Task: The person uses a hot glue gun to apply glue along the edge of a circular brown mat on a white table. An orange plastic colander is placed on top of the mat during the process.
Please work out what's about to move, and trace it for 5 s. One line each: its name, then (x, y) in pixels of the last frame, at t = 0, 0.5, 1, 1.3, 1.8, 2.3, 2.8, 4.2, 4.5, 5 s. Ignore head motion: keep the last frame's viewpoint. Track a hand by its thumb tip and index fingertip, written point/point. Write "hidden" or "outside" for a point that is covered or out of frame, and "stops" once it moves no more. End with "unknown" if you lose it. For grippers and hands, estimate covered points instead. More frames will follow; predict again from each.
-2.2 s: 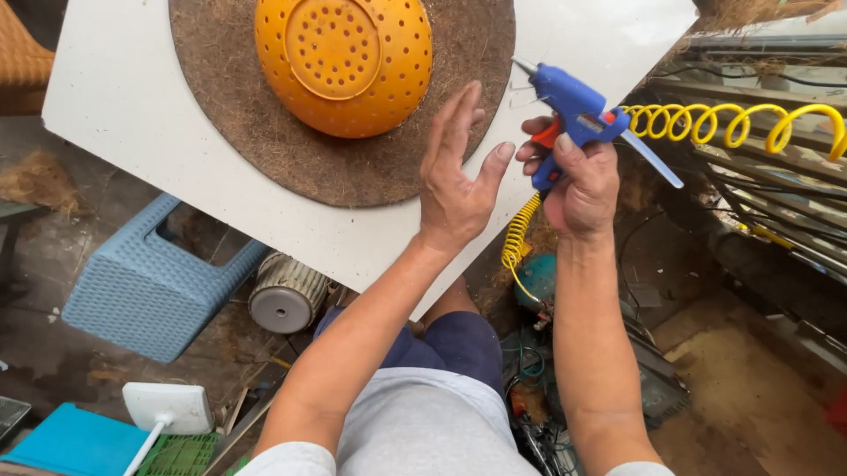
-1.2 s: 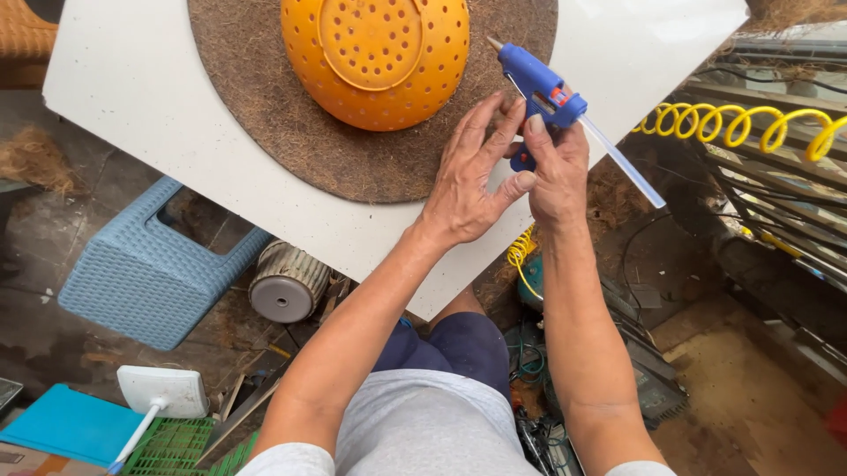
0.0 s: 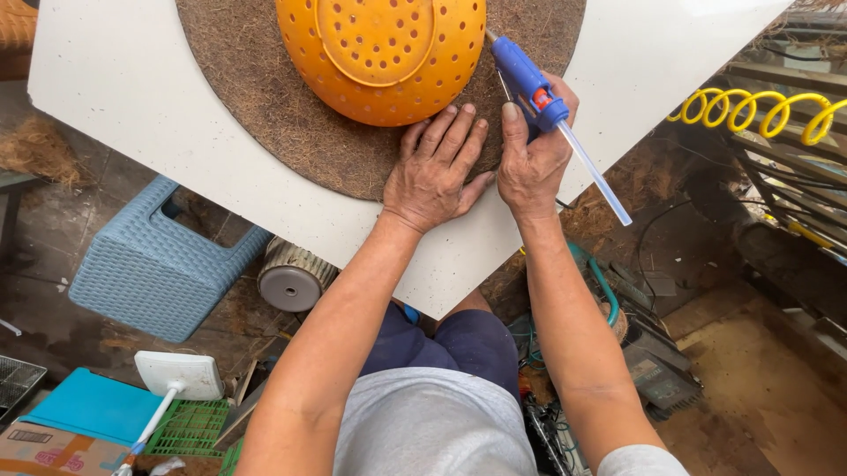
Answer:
blue hot glue gun: (528, 82) (528, 84) (524, 86) (522, 86) (522, 86) (524, 89) (524, 90) (526, 97) stops
right hand: (512, 107)/(541, 78) (512, 108)/(539, 84) (509, 113)/(538, 82) (508, 112)/(535, 83) (508, 111)/(534, 86) (509, 114)/(537, 88) (511, 114)/(537, 90) (511, 121)/(538, 99) stops

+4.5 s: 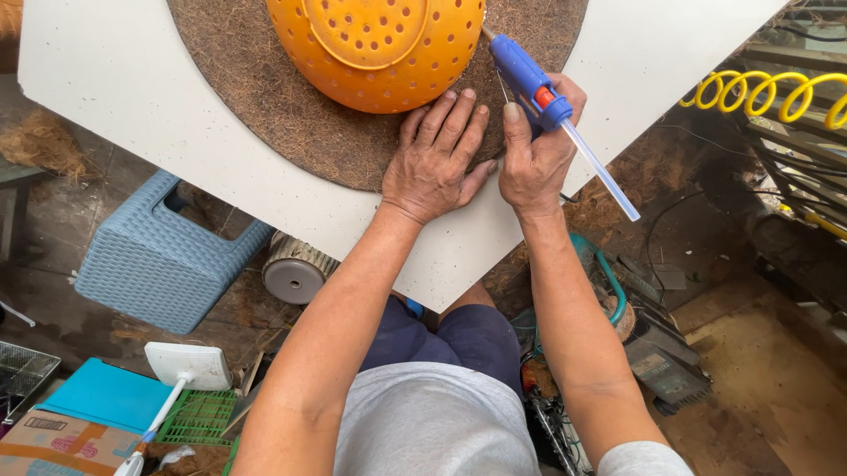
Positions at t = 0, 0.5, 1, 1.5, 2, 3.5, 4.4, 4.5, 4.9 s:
blue hot glue gun: (529, 82) (529, 82) (595, 99) (616, 199) (637, 248) (572, 74) stops
round brown fiber mat: (377, 29) (377, 29) (377, 29) (377, 29) (392, 42) (426, 61) stops
orange plastic colander: (375, 29) (375, 29) (375, 29) (375, 29) (393, 39) (425, 63) stops
left hand: (493, 156)/(484, 108) (493, 156)/(485, 107) (499, 154)/(497, 103) (430, 185)/(420, 155) (339, 118)/(233, 65) (318, 76)/(238, 36) stops
right hand: (512, 107)/(540, 81) (513, 106)/(541, 86) (564, 124)/(563, 116) (629, 211)/(577, 197) (610, 278)/(586, 252) (536, 109)/(533, 107) (537, 108)/(540, 114) (536, 107)/(541, 113) (537, 112)/(535, 122)

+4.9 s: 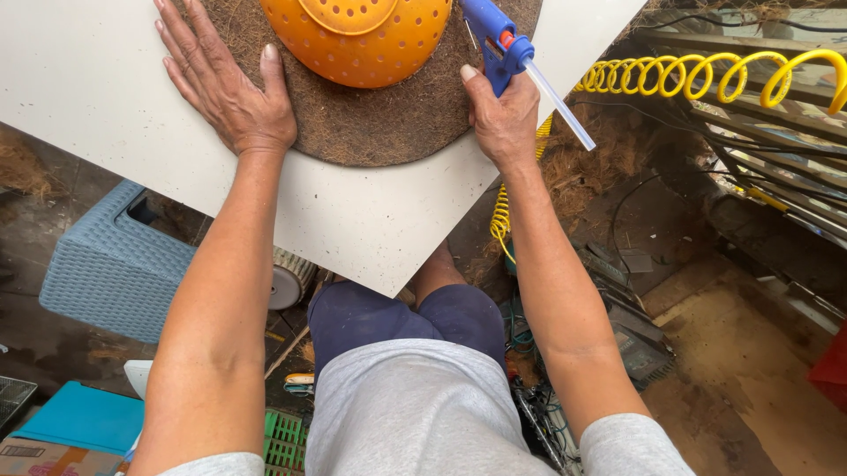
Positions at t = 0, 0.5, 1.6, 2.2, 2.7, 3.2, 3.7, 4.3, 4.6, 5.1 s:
blue hot glue gun: (498, 37) (497, 42) (495, 49) (495, 52) (497, 55) (498, 58) (496, 64) (494, 68) stops
right hand: (468, 70)/(471, 82) (469, 75)/(471, 85) (469, 83)/(473, 72) (469, 85)/(488, 49) (471, 88)/(478, 90) (474, 91)/(478, 82) (474, 97)/(478, 80) (473, 102)/(477, 84) (472, 105)/(477, 104) (472, 109)/(476, 88)

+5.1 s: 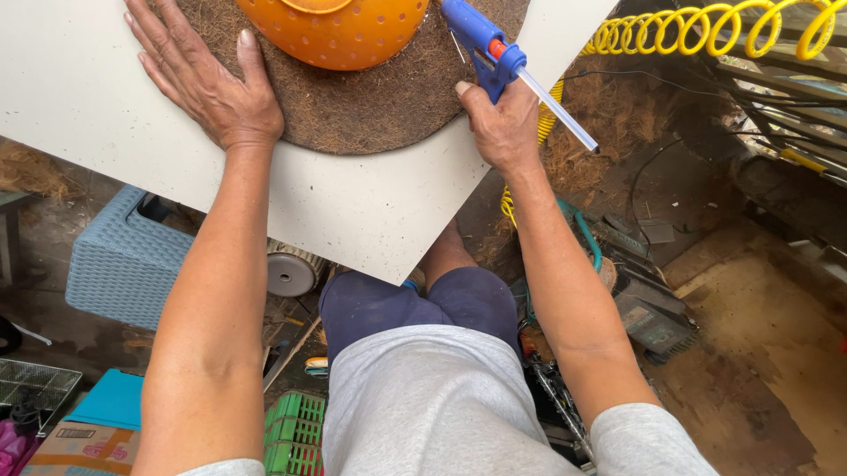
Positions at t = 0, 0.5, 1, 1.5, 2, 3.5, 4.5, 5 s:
blue hot glue gun: (486, 46) (484, 47) (484, 49) (484, 53) (481, 55) (551, 118) (510, 80) (509, 82)
round brown fiber mat: (340, 13) (340, 13) (340, 13) (340, 13) (340, 13) (374, 13) (376, 33) (376, 33)
orange plastic colander: (332, 12) (332, 12) (332, 12) (332, 12) (332, 12) (379, 13) (377, 32) (377, 32)
left hand: (245, 36)/outside (245, 34)/outside (243, 33)/outside (244, 32)/outside (243, 33)/outside (268, 44)/outside (282, 69)/(218, 44) (284, 68)/(218, 41)
right hand: (465, 86)/(468, 62) (467, 87)/(474, 55) (466, 93)/(473, 86) (466, 96)/(472, 61) (467, 94)/(474, 77) (524, 141)/(514, 139) (489, 105)/(496, 94) (489, 106)/(498, 89)

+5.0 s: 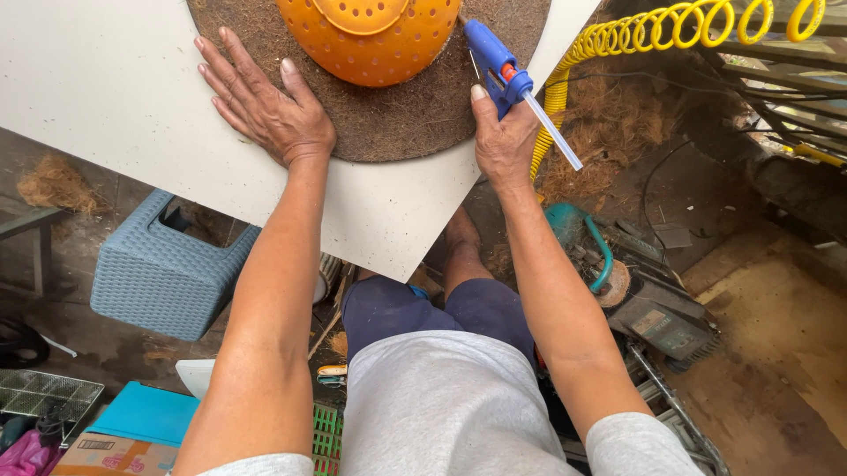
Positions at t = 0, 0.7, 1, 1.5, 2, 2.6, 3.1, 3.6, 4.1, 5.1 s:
blue hot glue gun: (499, 66) (499, 69) (498, 71) (497, 74) (497, 78) (498, 83) (553, 42) (514, 42) (511, 42) (509, 54)
right hand: (480, 90)/(490, 75) (481, 94)/(492, 73) (480, 97)/(489, 77) (480, 101)/(486, 86) (479, 104)/(481, 92) (480, 110)/(486, 116) (539, 64)/(536, 54) (497, 61)/(529, 19) (494, 64)/(525, 23) (494, 76)/(518, 44)

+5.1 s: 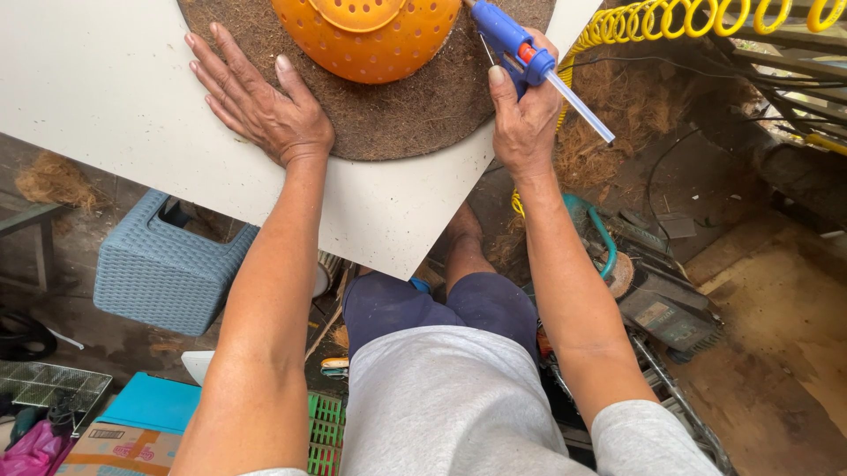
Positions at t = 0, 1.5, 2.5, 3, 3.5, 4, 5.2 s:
blue hot glue gun: (513, 46) (666, 137) (596, 32) (603, 55) (552, 50) (490, 61) (496, 56)
round brown fiber mat: (367, 21) (367, 21) (371, 96) (363, 88) (329, 57) stops
orange plastic colander: (367, 20) (367, 20) (373, 102) (360, 94) (324, 64) stops
left hand: (277, 58)/(212, 33) (521, 200)/(485, 166) (304, 126)/(244, 103) (267, 89)/(206, 52) (263, 70)/(190, 54) (263, 64)/(191, 49) (269, 60)/(200, 44)
right hand: (499, 70)/(523, 35) (673, 153)/(628, 118) (565, 38)/(585, 44) (551, 73)/(564, 45) (521, 74)/(518, 67) (467, 89)/(508, 42) (473, 81)/(511, 33)

